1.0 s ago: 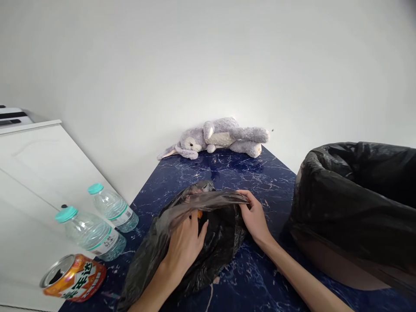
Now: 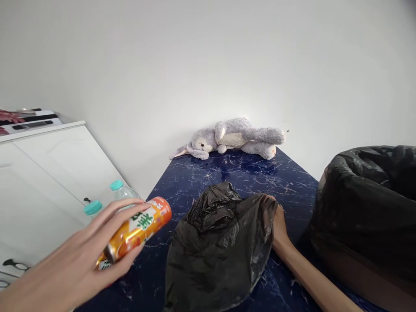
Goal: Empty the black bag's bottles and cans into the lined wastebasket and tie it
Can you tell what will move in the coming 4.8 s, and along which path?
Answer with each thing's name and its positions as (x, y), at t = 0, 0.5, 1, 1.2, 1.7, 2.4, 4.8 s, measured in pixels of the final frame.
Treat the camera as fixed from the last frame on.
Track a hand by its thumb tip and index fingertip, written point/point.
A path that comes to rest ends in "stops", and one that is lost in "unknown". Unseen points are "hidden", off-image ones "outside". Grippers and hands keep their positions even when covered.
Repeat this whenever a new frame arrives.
black plastic bag: (218, 247) (218, 246) (219, 246) (217, 247) (225, 255) (230, 246) (225, 230)
orange soda can: (138, 229) (151, 219) (151, 219) (150, 220) stops
left hand: (140, 241)/(145, 211) (153, 222)/(160, 207) (146, 220)/(157, 205) (152, 220)/(163, 201) (204, 260)/(209, 235) (236, 214)/(233, 198) (187, 236)/(186, 226)
right hand: (260, 200)/(260, 205) (257, 200)/(257, 204) (254, 200)/(255, 204) (254, 200)/(256, 204) (264, 230)/(256, 220) (226, 274)/(226, 239) (232, 294)/(207, 269)

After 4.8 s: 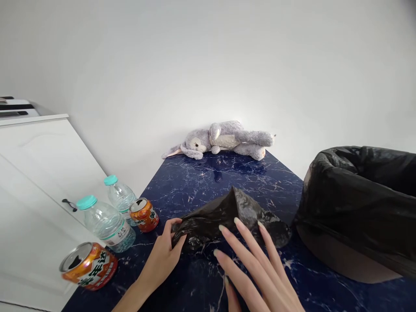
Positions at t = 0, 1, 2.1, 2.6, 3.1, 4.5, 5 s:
black plastic bag: (224, 221) (223, 220) (216, 226) (223, 225) (227, 211) (219, 204) (225, 204)
left hand: (186, 230)/(184, 222) (206, 242)/(210, 219) (178, 253)/(169, 232) unknown
right hand: (236, 275)/(213, 252) (210, 224)/(210, 206) (201, 289)/(188, 235) (226, 217)/(217, 220) (218, 214)/(220, 196) (226, 215)/(222, 214) (239, 194)/(239, 195)

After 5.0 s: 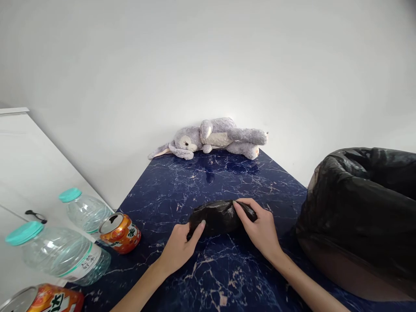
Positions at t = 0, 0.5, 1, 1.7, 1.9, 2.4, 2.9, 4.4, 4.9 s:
black plastic bag: (220, 218) (218, 214) (223, 210) (219, 215) (213, 219) (236, 199) (278, 193) (269, 195) (269, 195)
left hand: (204, 223)/(193, 243) (201, 217)/(197, 210) (199, 222)/(205, 214) (208, 236)/(212, 212) (195, 222)/(202, 209) (187, 213)/(192, 209) (191, 215)/(195, 212) (204, 219)/(206, 226) (205, 220)/(207, 226)
right hand: (236, 205)/(234, 205) (217, 243)/(201, 238) (207, 239)/(206, 216) (212, 235)/(209, 214) (191, 265)/(199, 230) (216, 221)/(225, 205) (256, 200)/(266, 200) (225, 228)/(219, 236) (225, 228)/(219, 236)

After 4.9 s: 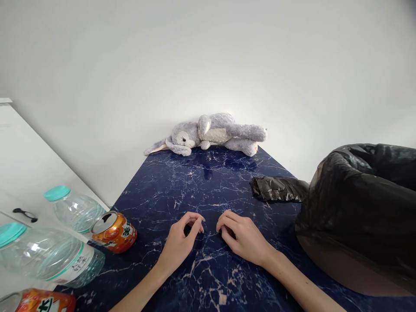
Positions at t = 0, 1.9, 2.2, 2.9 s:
wastebasket with black liner: (361, 218) hidden (309, 201) (211, 191)
left hand: (203, 218)/(205, 225) (201, 222)/(204, 227) (201, 221)/(204, 227) (174, 215)/(180, 200)

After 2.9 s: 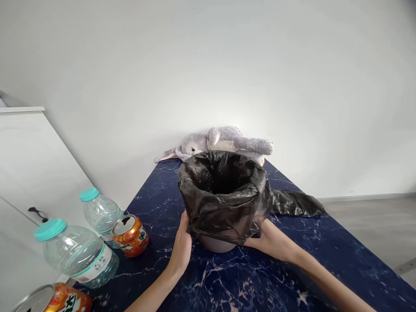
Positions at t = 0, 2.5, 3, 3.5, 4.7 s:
clear bottle with teal cap: (104, 215) (95, 221) (146, 195) (231, 152) (203, 181)
right hand: (237, 240)/(233, 216) (81, 207)/(79, 198) unknown

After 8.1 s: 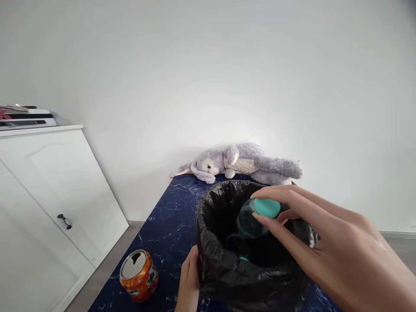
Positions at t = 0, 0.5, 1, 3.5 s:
orange soda can: (139, 276) (139, 276) (139, 276) (291, 192)
clear bottle with teal cap: (257, 217) (242, 214) (235, 226) (230, 224)
left hand: (196, 247)/(200, 243) (200, 244)/(206, 239) (202, 245)/(208, 244) (200, 242)/(205, 251)
right hand: (263, 214)/(254, 200) (253, 223)/(238, 212) (241, 241)/(220, 229) (290, 201)/(287, 159)

